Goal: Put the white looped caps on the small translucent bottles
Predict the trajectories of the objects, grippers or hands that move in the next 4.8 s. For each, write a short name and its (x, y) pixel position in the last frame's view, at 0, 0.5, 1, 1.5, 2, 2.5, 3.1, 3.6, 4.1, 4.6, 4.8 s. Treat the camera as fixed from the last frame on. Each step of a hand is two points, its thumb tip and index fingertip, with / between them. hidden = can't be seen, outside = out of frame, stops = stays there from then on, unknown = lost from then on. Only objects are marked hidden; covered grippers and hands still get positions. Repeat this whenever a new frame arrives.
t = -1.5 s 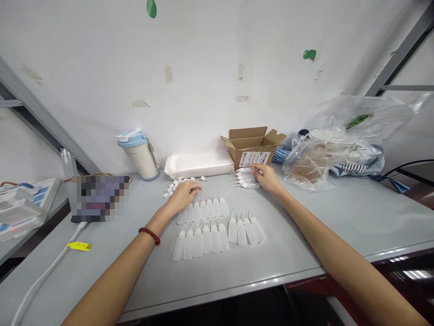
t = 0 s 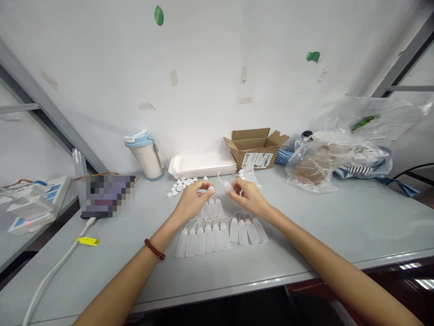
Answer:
small translucent bottle: (229, 187) (229, 189) (223, 196) (228, 196) (229, 196) (229, 197) (224, 195) (225, 192) (226, 193) stops
small white cap: (211, 188) (212, 189) (215, 196) (219, 196) (219, 196) (220, 199) (218, 194) (219, 193) (220, 193) (217, 194) (222, 196)
left hand: (216, 190)/(215, 187) (217, 190)/(218, 188) (219, 195)/(220, 203) (221, 198)/(224, 204) (223, 199)/(225, 200) (226, 198)/(220, 210) (220, 191)/(219, 205) (221, 192)/(219, 207) (221, 197)/(222, 199) (219, 189)/(217, 207) (224, 195)/(220, 210)
right hand: (228, 192)/(233, 193) (229, 189)/(227, 194) (226, 192)/(226, 200) (228, 185)/(230, 196) (230, 184)/(230, 194) (233, 182)/(227, 192) (228, 190)/(228, 191) (230, 188)/(232, 193) (230, 188)/(233, 195) (227, 195)/(223, 196) (229, 192)/(227, 200)

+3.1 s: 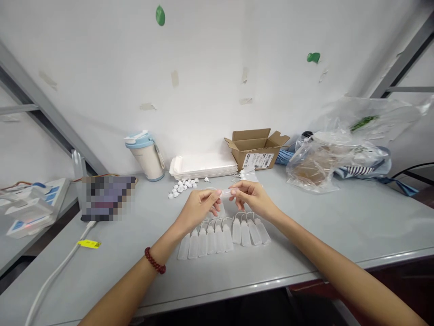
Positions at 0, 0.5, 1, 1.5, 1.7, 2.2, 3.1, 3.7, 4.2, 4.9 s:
small translucent bottle: (227, 195) (228, 192) (228, 194) (226, 195) (229, 196) (228, 195) (251, 174) (250, 174) hidden hidden
small translucent bottle: (262, 231) (262, 231) (262, 231) (262, 231) (262, 231) (262, 231) (262, 231) (262, 231) (265, 228) (230, 198)
small white cap: (220, 194) (221, 193) (222, 194) (219, 195) (224, 197) (222, 196) (243, 174) hidden hidden hidden
small white cap: hidden hidden hidden hidden hidden hidden (176, 192) (193, 187) (218, 198) (221, 192)
left hand: (223, 191)/(222, 205) (224, 192)/(221, 207) (224, 197)/(224, 199) (221, 189)/(219, 207) (226, 195)/(223, 210) (225, 198)/(224, 207) (177, 194)/(177, 193) (193, 189)/(193, 186) (218, 200)/(222, 198) (223, 194)/(221, 189)
right hand: (230, 190)/(230, 191) (232, 188)/(234, 193) (232, 188)/(235, 195) (229, 195)/(225, 196) (231, 192)/(229, 200) (232, 187)/(239, 199) (258, 174)/(252, 172) (255, 176)/(258, 180) (257, 230)/(276, 233) (230, 203)/(228, 206)

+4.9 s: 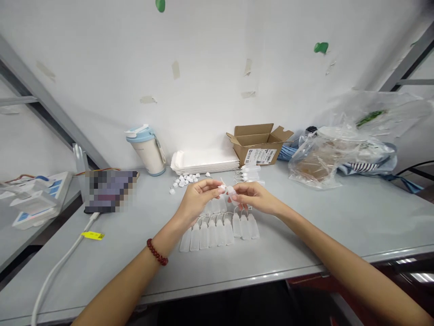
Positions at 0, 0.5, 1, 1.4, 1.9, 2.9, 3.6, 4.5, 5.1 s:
small white cap: (222, 187) (226, 192) (225, 192) (223, 190) (225, 192) (226, 193) (228, 195) (226, 192) (227, 196)
left hand: (224, 189)/(222, 185) (227, 193)/(226, 190) (226, 193)/(227, 193) (226, 191)/(225, 189) (226, 189)/(224, 192) (227, 188)/(227, 202) (231, 197)/(230, 202) (229, 195)/(227, 203) (231, 195)/(230, 207)
right hand: (231, 198)/(229, 201) (234, 196)/(238, 208) (235, 194)/(231, 199) (235, 192)/(230, 193) (232, 190)/(231, 190) (234, 186)/(236, 192) (235, 186)/(238, 192) (237, 186)/(234, 190) (236, 182)/(241, 196)

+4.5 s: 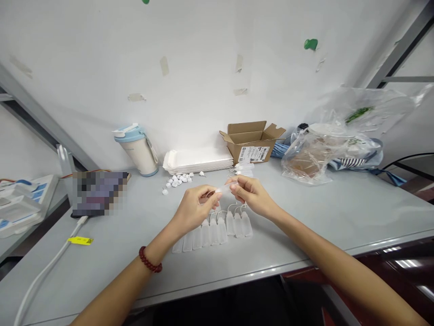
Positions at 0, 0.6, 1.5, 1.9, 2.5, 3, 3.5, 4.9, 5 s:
small translucent bottle: (226, 190) (227, 193) (227, 189) (223, 186) (246, 168) (247, 167) hidden hidden hidden
small translucent bottle: (246, 225) (246, 225) (246, 225) (246, 225) (246, 225) (246, 225) (246, 225) (222, 193) (222, 193)
small white cap: (219, 191) (221, 195) (221, 191) (217, 187) (238, 168) (239, 167) hidden hidden hidden
small white cap: hidden hidden hidden hidden hidden (188, 179) (189, 181) (215, 187) (216, 187)
left hand: (222, 194)/(221, 201) (225, 194)/(224, 206) (224, 195)/(222, 202) (219, 191)/(214, 203) (191, 181)/(197, 179) (187, 181)/(194, 182) (189, 184)/(193, 181) (217, 188)/(217, 184) (217, 188)/(216, 184)
right hand: (230, 184)/(228, 189) (229, 181)/(234, 194) (232, 180)/(229, 193) (228, 185)/(223, 186) (251, 167)/(250, 166) (250, 170)/(248, 168) (247, 190)/(245, 193) (223, 197)/(217, 197) (223, 197)/(217, 198)

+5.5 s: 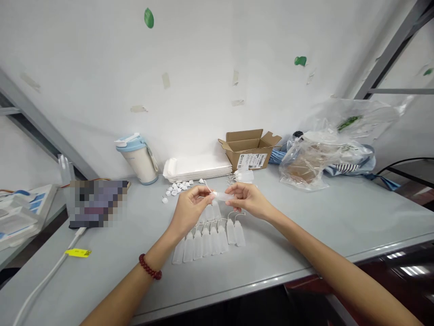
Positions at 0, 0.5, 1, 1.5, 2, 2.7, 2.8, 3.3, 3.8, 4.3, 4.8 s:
small translucent bottle: (223, 197) (222, 196) (221, 196) (223, 196) (225, 197) (223, 196) (223, 196) (224, 197) (225, 198) (246, 174) (244, 177)
small white cap: (214, 194) (214, 195) (214, 195) (216, 197) (218, 199) (217, 197) (216, 196) (217, 198) (219, 199) (239, 174) (237, 177)
left hand: (216, 195)/(214, 193) (216, 196)/(211, 197) (219, 195)/(220, 203) (218, 197)/(219, 206) (220, 203)/(219, 207) (221, 200)/(219, 202) (219, 195)/(220, 206) (222, 201)/(219, 202) (221, 201)/(218, 212) (168, 195)/(163, 198) (168, 203)/(165, 201)
right hand: (224, 203)/(226, 195) (228, 189)/(230, 202) (229, 189)/(229, 198) (230, 186)/(231, 196) (230, 185)/(232, 196) (228, 192)/(227, 196) (228, 192)/(227, 195) (228, 191)/(228, 197) (228, 191)/(231, 201) (252, 170)/(250, 175) (251, 179)/(247, 178)

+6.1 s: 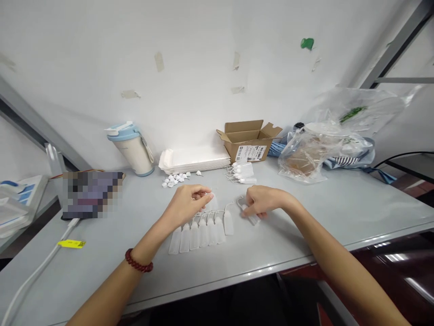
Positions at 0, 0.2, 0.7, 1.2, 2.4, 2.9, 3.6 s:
small translucent bottle: (251, 215) (239, 173) (218, 195) (220, 196) (222, 192) (222, 192) (224, 194)
left hand: (214, 195)/(212, 195) (215, 192)/(213, 193) (215, 191)/(217, 188) (215, 194)/(217, 194) (218, 192)/(221, 194) (220, 194)/(219, 196) (221, 197)/(219, 204)
right hand: (245, 215)/(260, 218) (237, 178)/(243, 184) (218, 203)/(222, 199) (218, 200)/(217, 199) (221, 191)/(221, 198) (221, 190)/(223, 199) (223, 189)/(235, 199)

